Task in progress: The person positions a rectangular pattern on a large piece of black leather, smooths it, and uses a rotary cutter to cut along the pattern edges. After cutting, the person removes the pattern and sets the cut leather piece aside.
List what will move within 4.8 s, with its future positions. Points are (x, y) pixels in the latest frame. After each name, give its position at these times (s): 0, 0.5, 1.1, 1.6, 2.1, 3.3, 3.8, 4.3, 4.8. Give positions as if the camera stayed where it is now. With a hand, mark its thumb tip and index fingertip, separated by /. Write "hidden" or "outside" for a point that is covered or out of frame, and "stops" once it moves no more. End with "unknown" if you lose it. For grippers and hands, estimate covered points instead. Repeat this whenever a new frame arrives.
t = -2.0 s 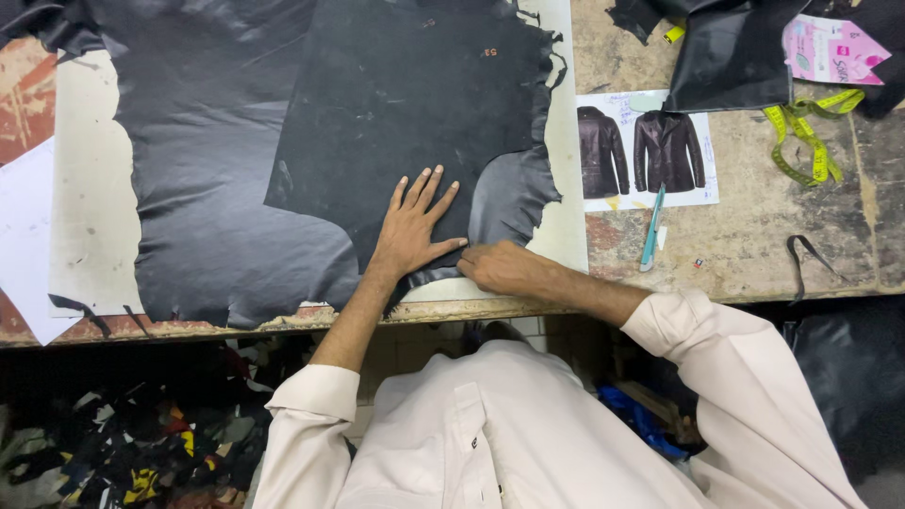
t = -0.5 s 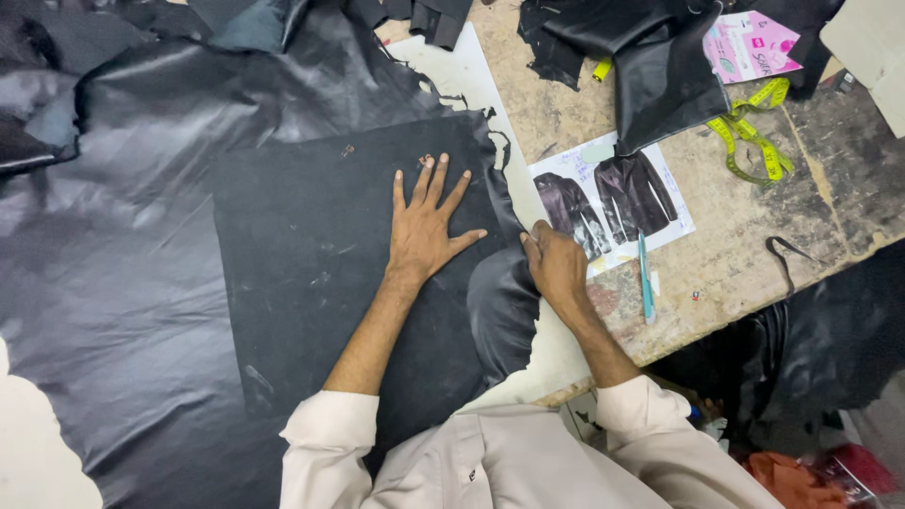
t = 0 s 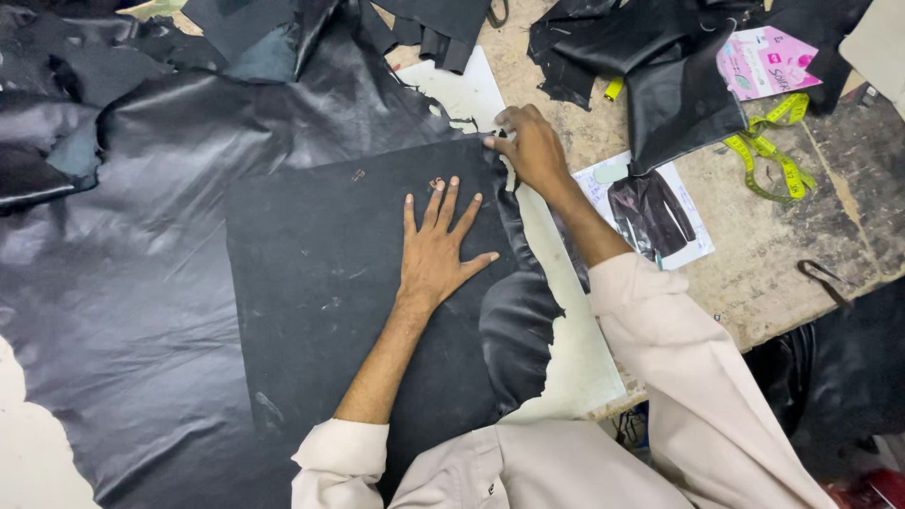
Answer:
matte black pattern piece: (371, 290) (371, 290) (371, 290) (371, 290) (389, 289) (396, 288) (397, 287) (388, 273) (386, 269)
large glossy black leather hide: (219, 283) (220, 292) (226, 281) (245, 291) stops
left hand: (498, 258)/(478, 195) (497, 260)/(477, 196) (504, 252)/(483, 189) (506, 238)/(485, 179) (311, 403)/(299, 390) (413, 417)/(387, 382) (402, 408)/(377, 376) (421, 351)/(367, 315) (413, 348)/(358, 307)
right hand: (493, 145)/(503, 124) (487, 118)/(493, 112) (521, 185)/(510, 159) (493, 370)/(485, 338) (503, 367)/(490, 335) (502, 395)/(491, 340) (501, 387)/(490, 339) (499, 417)/(486, 382) (499, 427)/(482, 386)

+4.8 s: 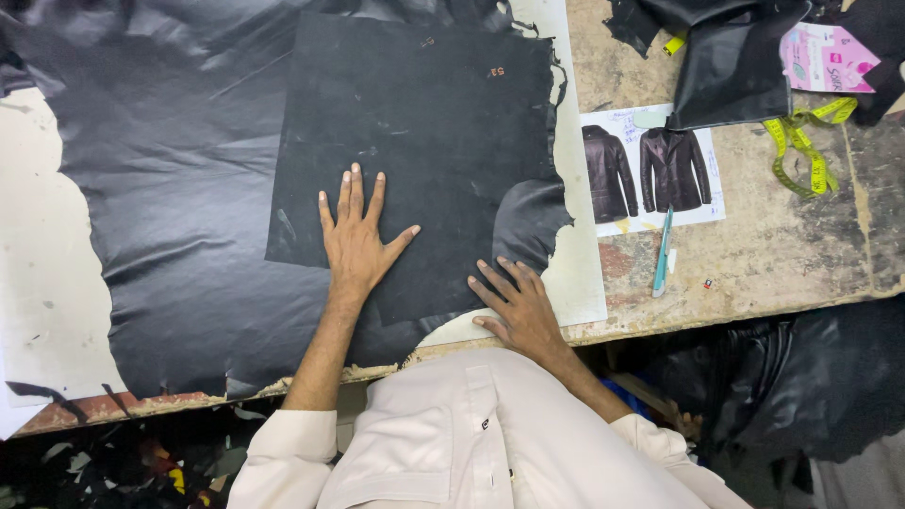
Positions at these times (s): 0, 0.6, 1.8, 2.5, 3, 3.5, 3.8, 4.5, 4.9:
teal utility knife: (663, 252) (663, 252) (659, 242) (661, 202) (575, 88) (593, 95) (593, 106) (548, 75) (542, 75)
left hand: (418, 229)/(378, 175) (449, 265)/(449, 233) (489, 304)/(469, 250) (517, 117)/(527, 75) (526, 119)/(534, 51) (513, 87)/(526, 59) (520, 94)/(528, 60) (527, 93)/(535, 54) (527, 99)/(538, 54)
right hand: (476, 324)/(471, 281) (493, 323)/(489, 294) (651, 247)/(673, 230) (654, 215)/(667, 208) (570, 91)/(570, 104) (585, 91)/(581, 91) (592, 102)/(586, 115) (546, 78)/(556, 90) (539, 97)/(550, 91)

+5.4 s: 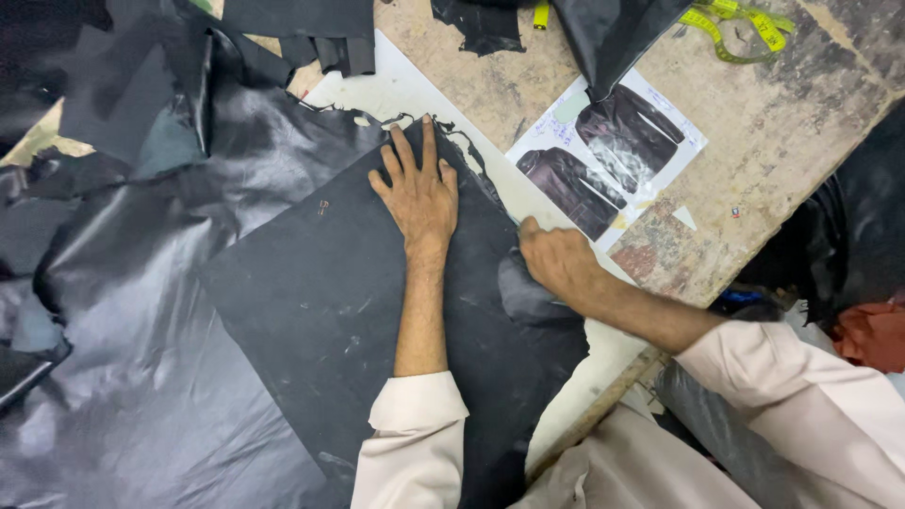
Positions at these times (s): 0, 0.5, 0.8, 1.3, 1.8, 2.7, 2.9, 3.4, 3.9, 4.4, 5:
teal utility knife: (520, 229) (549, 216) (519, 153) (470, 149) (462, 144) (596, 184) (617, 194) (570, 144) (563, 128) (607, 198) (651, 175)
ragged thin black leather strip: (484, 181) (505, 207) (478, 143) (511, 140) stops
left hand: (445, 164)/(425, 120) (440, 151)/(403, 106) (443, 181)/(425, 149) (493, 217)/(453, 171) (512, 237)/(461, 167) (489, 253)/(445, 216) (484, 360)/(468, 348) (534, 387)/(517, 394) (558, 350)/(513, 379) (543, 377)/(518, 378) (558, 370)/(537, 379)
right hand: (536, 243)/(535, 230) (574, 234)/(584, 230) (528, 154)/(534, 152) (471, 162)/(484, 171) (452, 167)/(467, 153) (611, 193)/(611, 189) (626, 192)/(615, 205) (583, 133)/(577, 125) (572, 115)/(569, 111) (619, 197)/(600, 188) (669, 161)/(652, 160)

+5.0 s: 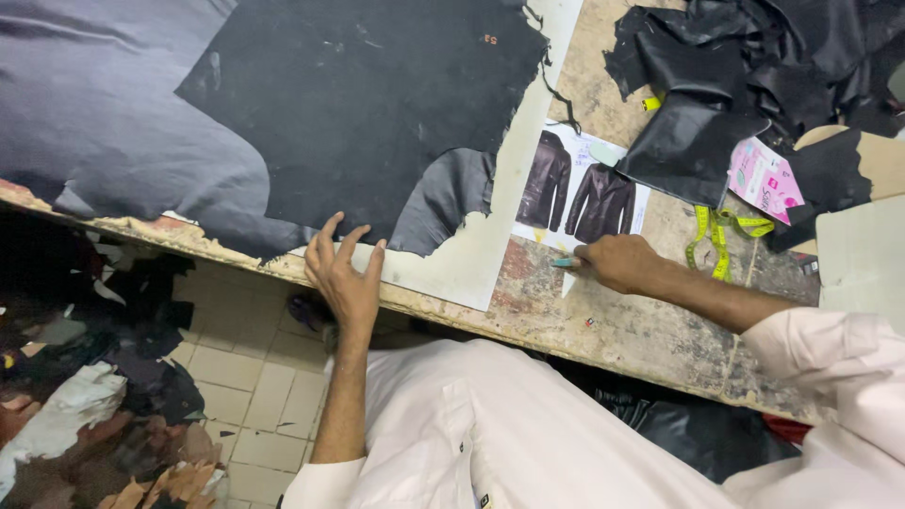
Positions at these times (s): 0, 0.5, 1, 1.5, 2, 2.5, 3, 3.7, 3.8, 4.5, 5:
teal utility knife: (571, 262) (577, 260) (576, 173) (502, 156) (400, 218) (402, 217) (426, 170) (443, 151) (445, 150) (476, 143) (522, 162)
left hand: (386, 247)/(369, 231) (386, 247)/(369, 231) (373, 232)/(367, 222) (377, 233)/(365, 221) (375, 237)/(366, 226) (377, 240)/(369, 227) stops
right hand: (589, 264)/(582, 257) (581, 265)/(589, 262) (581, 188)/(570, 184) (522, 162)/(489, 147) (418, 200)/(390, 215) (422, 200)/(398, 212) (442, 158)/(422, 171) (463, 140)/(438, 153) (471, 139)/(441, 151) (505, 140)/(475, 137) (535, 168)/(520, 155)

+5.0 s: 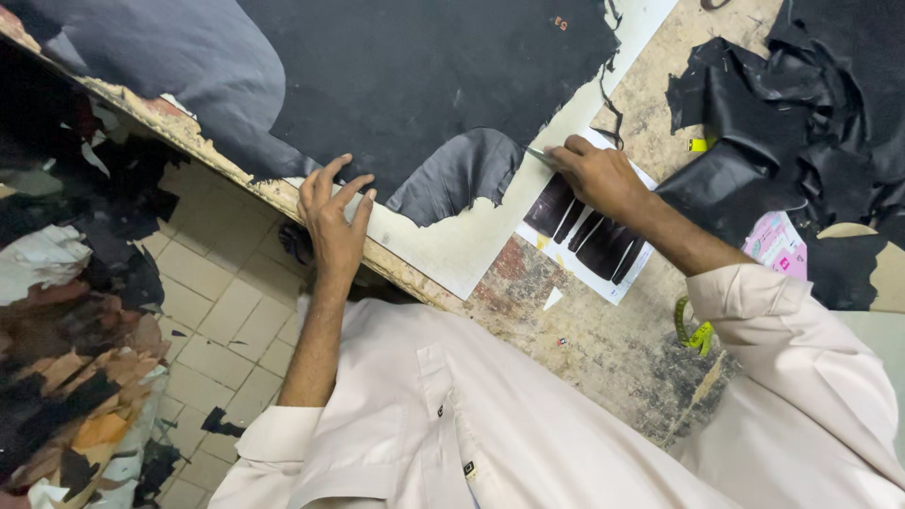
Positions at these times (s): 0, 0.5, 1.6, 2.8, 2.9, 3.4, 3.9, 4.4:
matte black pattern piece: (417, 57) (417, 57) (417, 57) (417, 57) (417, 57) (381, 1) outside outside
teal utility knife: (549, 160) hidden (302, 127) (307, 247) (308, 259) (426, 188) (408, 195) (401, 188)
curved black leather offcut: (455, 177) (501, 208) (572, 314) stops
left hand: (376, 198)/(372, 182) (362, 193)/(368, 175) (300, 98)/(293, 63) (290, 83)/(294, 54) (284, 62)/(283, 36) (304, 55)/outside (294, 35)/outside (280, 22)/outside
right hand: (560, 170)/(549, 153) (553, 217)/(547, 214) (319, 142)/(289, 118) (318, 242)/(296, 214) (321, 249)/(309, 222) (405, 192)/(425, 171) (385, 198)/(413, 168) (382, 192)/(411, 162)

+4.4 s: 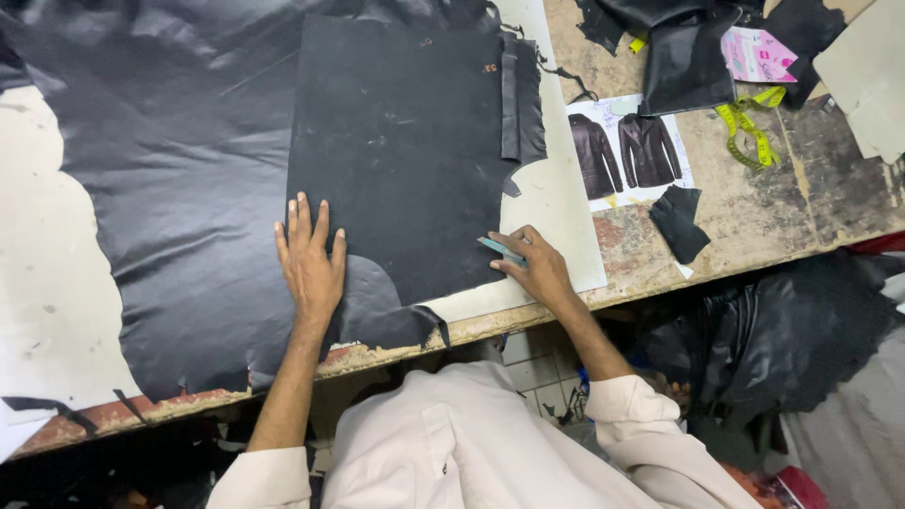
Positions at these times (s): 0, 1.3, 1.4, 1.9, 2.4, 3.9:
teal utility knife: (502, 252) (548, 148) (549, 150) (549, 78) (536, 94) (588, 49)
left hand: (342, 232)/(323, 201) (479, 198)/(441, 131) (480, 194)/(442, 130) (515, 132)/(518, 69) (514, 142)/(523, 65) (359, 91)/(326, 52)
right hand: (493, 266)/(493, 231) (533, 156)/(546, 132) (539, 153)/(553, 130) (548, 89)/(555, 67) (532, 86)/(535, 63) (591, 56)/(595, 35)

